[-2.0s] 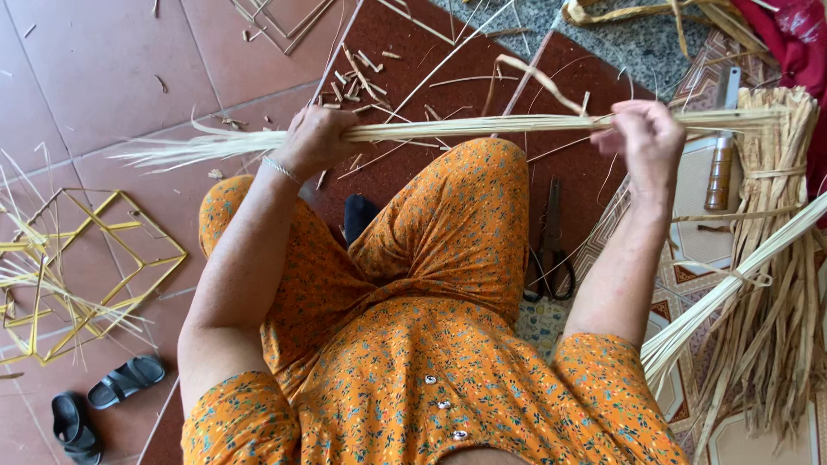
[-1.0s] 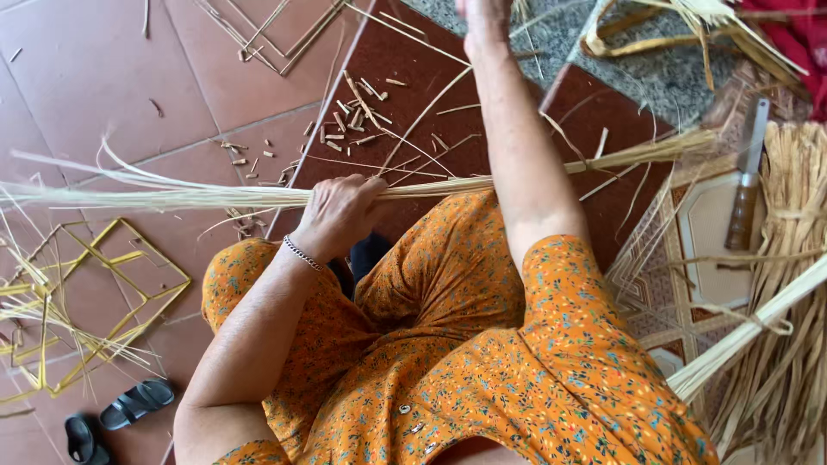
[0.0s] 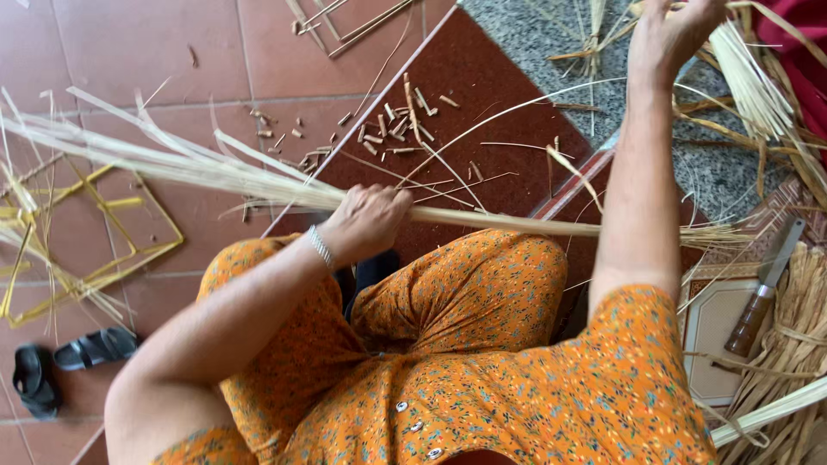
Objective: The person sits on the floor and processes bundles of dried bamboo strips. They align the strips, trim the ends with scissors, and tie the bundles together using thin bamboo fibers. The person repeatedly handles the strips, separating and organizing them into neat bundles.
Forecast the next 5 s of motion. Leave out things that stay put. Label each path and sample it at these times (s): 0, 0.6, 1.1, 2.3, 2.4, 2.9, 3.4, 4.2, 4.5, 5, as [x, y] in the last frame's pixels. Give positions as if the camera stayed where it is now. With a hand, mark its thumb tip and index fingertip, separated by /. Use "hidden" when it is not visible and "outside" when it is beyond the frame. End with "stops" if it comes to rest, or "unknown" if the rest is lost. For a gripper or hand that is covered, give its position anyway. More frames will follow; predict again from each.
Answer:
long tied bundle of pale bamboo strips: [368, 207] [467, 201] [467, 207] [479, 174] [483, 173] hidden hidden [416, 168] [389, 191] [392, 227]
pale box-shaped wire frame: [355, 18] [355, 18] [355, 18] outside outside [222, 26] [422, 128] [439, 186] stops
left hand: [399, 214]/[398, 211] [410, 106]/[394, 106] [336, 8]/[336, 32] [260, 85]/[269, 92] [251, 84]/[262, 91] [268, 155]/[281, 136] [392, 184]/[398, 185] [413, 212]/[430, 173] [419, 201]/[418, 194] [429, 241]/[407, 239]
right hand: outside [482, 213]/[481, 205] [494, 225]/[497, 218] [505, 185]/[499, 171] [511, 184]/[506, 170] [670, 98]/[670, 77] [804, 143]/[786, 131] [456, 179]/[454, 171] [478, 223]/[503, 190] [661, 252]/[654, 249]

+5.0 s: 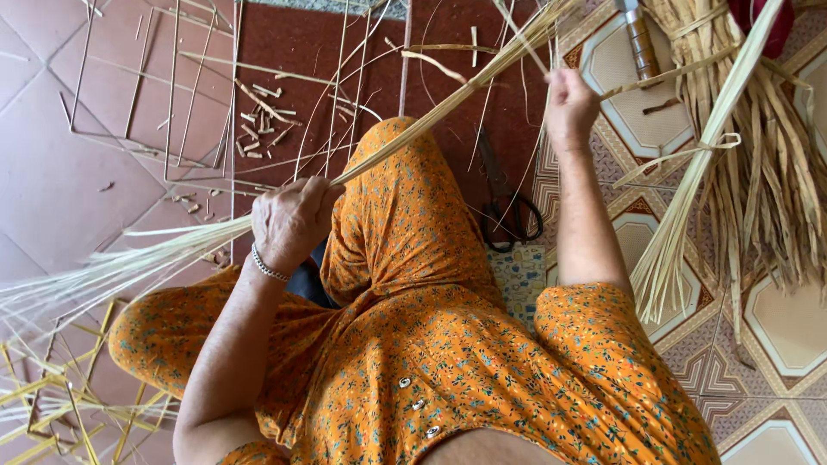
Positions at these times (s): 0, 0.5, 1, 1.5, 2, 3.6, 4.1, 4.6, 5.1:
long tied bundle of pale bamboo strips: [304, 198] [309, 222] [209, 290] [66, 373] [132, 415] [146, 246] stops
pale box-shaped wire frame: [265, 84] [265, 84] [265, 84] [265, 84] [265, 84] [248, 98] [117, 72] [158, 179] hidden
single long thin bamboo strip: [523, 39] [634, 56] [626, 26] outside outside hidden hidden [390, 64] [359, 83]
left hand: [339, 187]/[322, 199] [352, 214]/[332, 225] [199, 311]/[187, 314] [87, 412]/[107, 411] [133, 419]/[130, 406] [200, 166]/[208, 178] [72, 189]/[111, 219] [3, 342]/[37, 345] [3, 378]/[104, 368]
right hand: [556, 64]/[552, 66] [645, 70]/[626, 80] [633, 81]/[621, 90] [665, 42]/[655, 42] [679, 41]/[668, 30] unknown

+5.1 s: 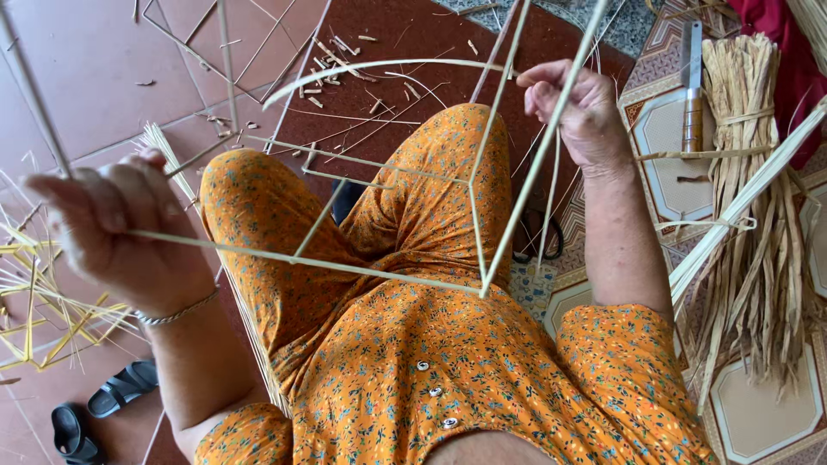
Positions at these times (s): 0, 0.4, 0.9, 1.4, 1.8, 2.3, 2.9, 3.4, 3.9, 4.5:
pale box-shaped wire frame: [323, 129] [534, 96] [554, 156] [557, 171] [571, 180] [556, 182] [550, 165] [558, 162] [554, 163] [564, 160]
single long thin bamboo strip: [446, 62] [522, 46] [532, 147] [533, 151] [545, 164] [552, 168] [571, 171] [572, 172] [562, 167] [591, 185]
left hand: [30, 199]/[124, 231] [332, 95]/[347, 141] [466, 141]/[464, 173] [406, 97]/[397, 117] [425, 73]/[434, 75] [425, 57]/[433, 64] [472, 82]/[474, 84] [479, 76]/[479, 76] [436, 55]/[437, 63] [493, 101]/[499, 94]
right hand: [542, 79]/[533, 84] [642, 150]/[634, 153] [606, 242]/[601, 242] [616, 253]/[623, 246] [648, 277]/[647, 271] [667, 245]/[665, 250] [657, 204]/[672, 207] [691, 218]/[683, 216] [685, 195]/[681, 203] [691, 194]/[693, 187]

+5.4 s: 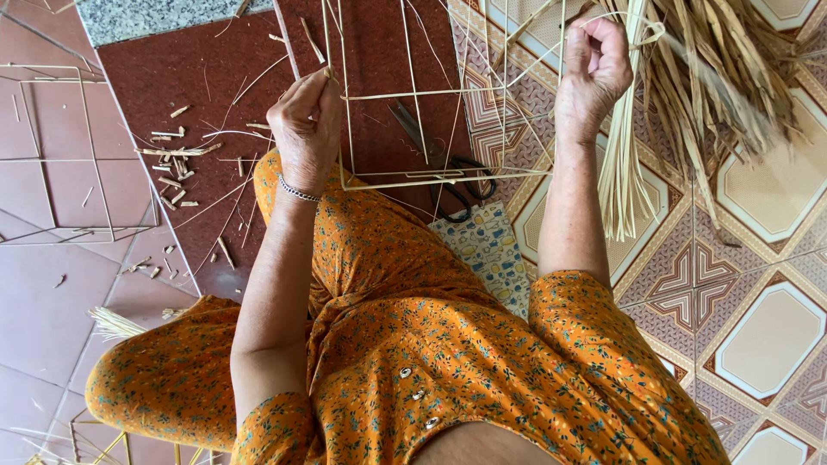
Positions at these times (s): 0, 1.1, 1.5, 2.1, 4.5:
pale box-shaped wire frame: [446, 78] [456, 41] outside [83, 161] [75, 175]
single long thin bamboo strip: [491, 89] [544, 80] [583, 93] [530, 110] hidden
left hand: [330, 80]/[333, 70] [434, 174]/[405, 136] [442, 97]/[408, 116] outside outside
right hand: [571, 27]/[576, 27] [587, 38]/[590, 38] [657, 26]/[662, 25] outside [461, 170]/[465, 154]

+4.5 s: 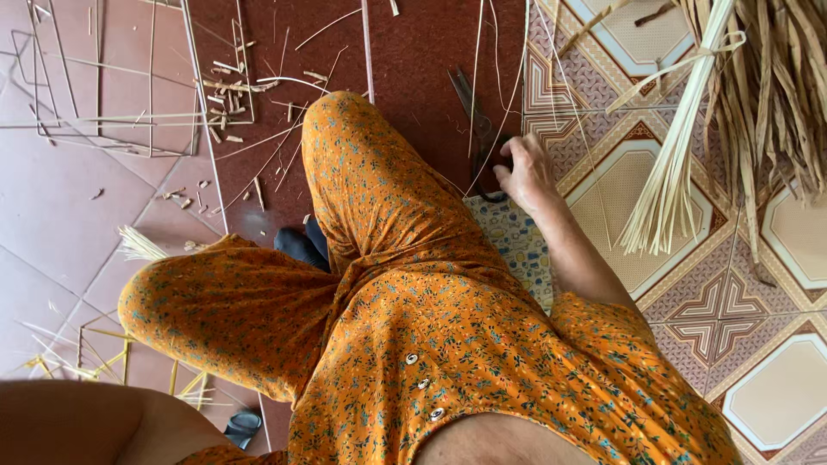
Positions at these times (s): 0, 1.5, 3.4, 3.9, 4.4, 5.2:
long tied bundle of pale bamboo strips: [141, 245] [141, 245] [141, 245] [141, 245] [141, 245] [246, 302]
single long thin bamboo strip: hidden [340, 24] [482, 24] [242, 126] [209, 104] [242, 209]
black scissors: [483, 142] [436, 155] [484, 149] stops
left hand: [34, 146]/[38, 135] [308, 88]/[308, 91] [124, 361]/[104, 364] unknown
right hand: [498, 164]/[506, 148] [452, 171]/[437, 137] [504, 72]/[504, 55] [307, 138]/[263, 135] [326, 142]/[323, 158] [211, 160]/[177, 142]

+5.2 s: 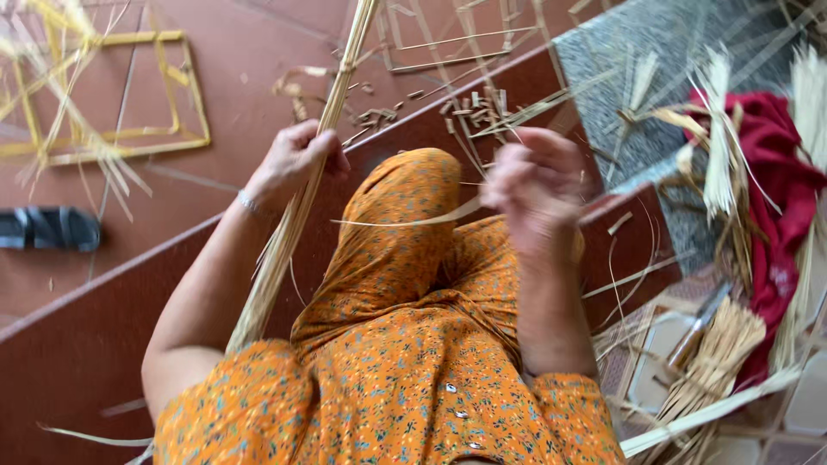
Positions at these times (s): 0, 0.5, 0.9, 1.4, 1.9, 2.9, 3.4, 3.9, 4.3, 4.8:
long tied bundle of pale bamboo strips: [302, 194] [376, 182] [391, 182] [398, 199] [398, 195] [453, 220] [489, 217] [469, 212] [457, 205] [429, 206]
single long thin bamboo strip: [478, 204] [463, 148] [438, 151] [472, 191] [476, 182] [512, 222] hidden hidden hidden hidden
left hand: [335, 132]/[339, 150] [385, 188]/[396, 193] [394, 204]/[402, 206] [387, 232]/[383, 236] [371, 238]/[377, 239] [423, 230]/[411, 238] [456, 230]/[459, 216] [427, 191]/[441, 184] [329, 138]/[348, 131] [275, 130]/[292, 119]
right hand: [520, 173]/[527, 143] [387, 219]/[389, 211] [365, 229]/[367, 219] [515, 161]/[499, 157] [521, 167]/[515, 173] [580, 217]/[560, 169] [584, 213]/[571, 209] [602, 235]/[591, 232] [623, 259]/[615, 253] [610, 258]/[602, 251]

